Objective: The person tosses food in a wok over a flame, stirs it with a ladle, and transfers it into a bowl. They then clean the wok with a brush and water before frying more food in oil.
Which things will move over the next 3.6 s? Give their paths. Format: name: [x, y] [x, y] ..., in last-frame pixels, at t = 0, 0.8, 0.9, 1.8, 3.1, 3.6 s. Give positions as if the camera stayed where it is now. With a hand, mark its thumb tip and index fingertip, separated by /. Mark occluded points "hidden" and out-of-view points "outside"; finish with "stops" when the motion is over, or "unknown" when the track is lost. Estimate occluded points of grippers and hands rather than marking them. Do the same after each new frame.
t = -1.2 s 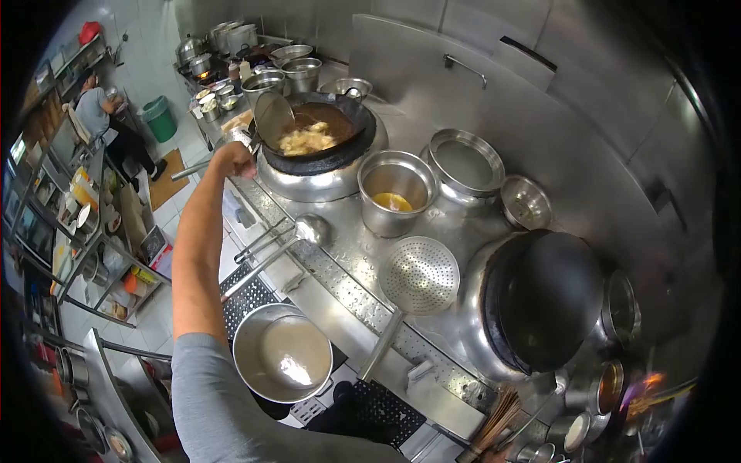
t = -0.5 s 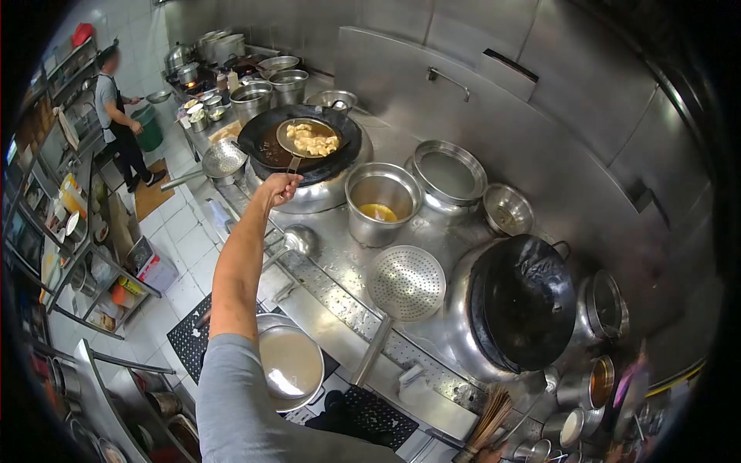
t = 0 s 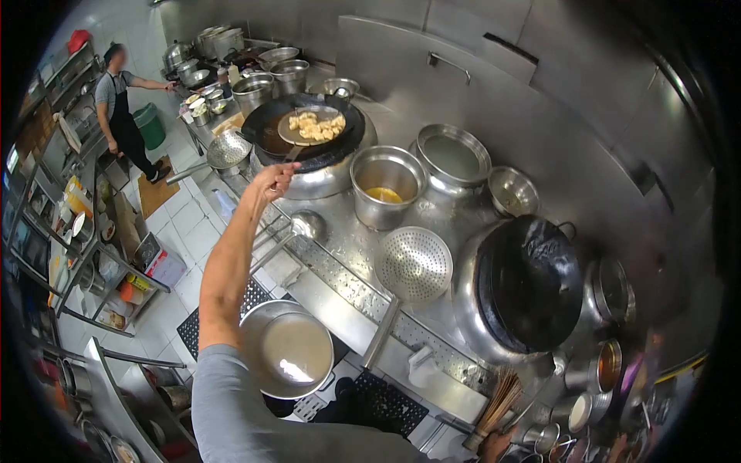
wire mesh skimmer: [309, 127] [418, 233] [422, 248] [405, 183] hidden hidden
golden fried food pieces: [316, 125] [414, 235] [418, 252] [424, 277] hidden hidden
left hand: [290, 168]/[296, 165] [350, 325]/[354, 321] [358, 333]/[358, 329] [311, 233]/[339, 238] outside outside
right hand: [498, 432]/[516, 423] [498, 430]/[518, 422] [498, 430]/[518, 422] [496, 429]/[516, 422] outside unknown

